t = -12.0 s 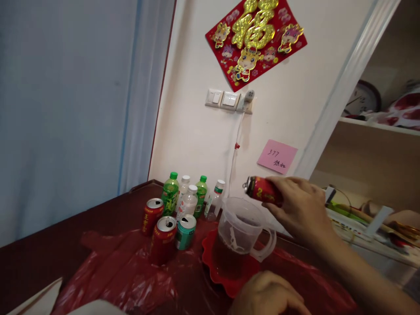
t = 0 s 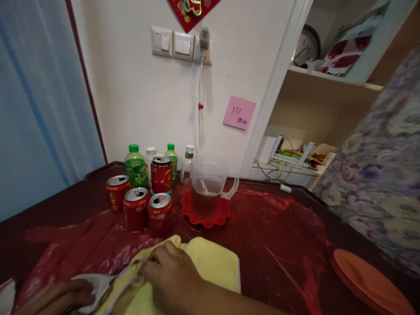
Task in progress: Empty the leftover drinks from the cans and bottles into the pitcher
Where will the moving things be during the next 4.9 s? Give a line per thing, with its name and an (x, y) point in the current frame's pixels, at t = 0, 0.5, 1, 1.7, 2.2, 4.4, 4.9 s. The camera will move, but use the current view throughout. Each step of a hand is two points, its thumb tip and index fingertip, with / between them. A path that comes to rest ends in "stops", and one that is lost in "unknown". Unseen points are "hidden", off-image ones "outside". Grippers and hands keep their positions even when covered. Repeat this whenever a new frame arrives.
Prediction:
yellow cloth: (180, 278) (273, 276) outside outside (207, 291) (295, 259) outside
right hand: (146, 282)/(143, 271) (262, 245)/(253, 242) (221, 293)/(207, 292) outside (184, 272)/(184, 257) (290, 227)/(275, 213) (322, 252)/(307, 236)

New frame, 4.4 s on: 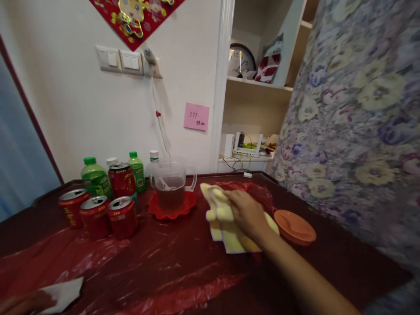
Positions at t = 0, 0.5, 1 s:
yellow cloth: (236, 223) (267, 263) (266, 260)
right hand: (232, 201)/(223, 194) (254, 213)/(248, 206) (234, 244)/(231, 228)

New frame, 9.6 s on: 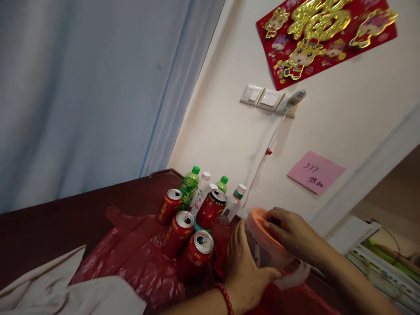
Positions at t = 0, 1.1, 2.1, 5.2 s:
clear plastic pitcher: (265, 250) (268, 250) outside outside
orange pitcher lid: (269, 229) (277, 224) outside outside
left hand: (276, 277)/(242, 222) (279, 264)/(247, 213) outside/(280, 282) outside
right hand: (265, 221)/(266, 228) (296, 240)/(286, 243) outside unknown

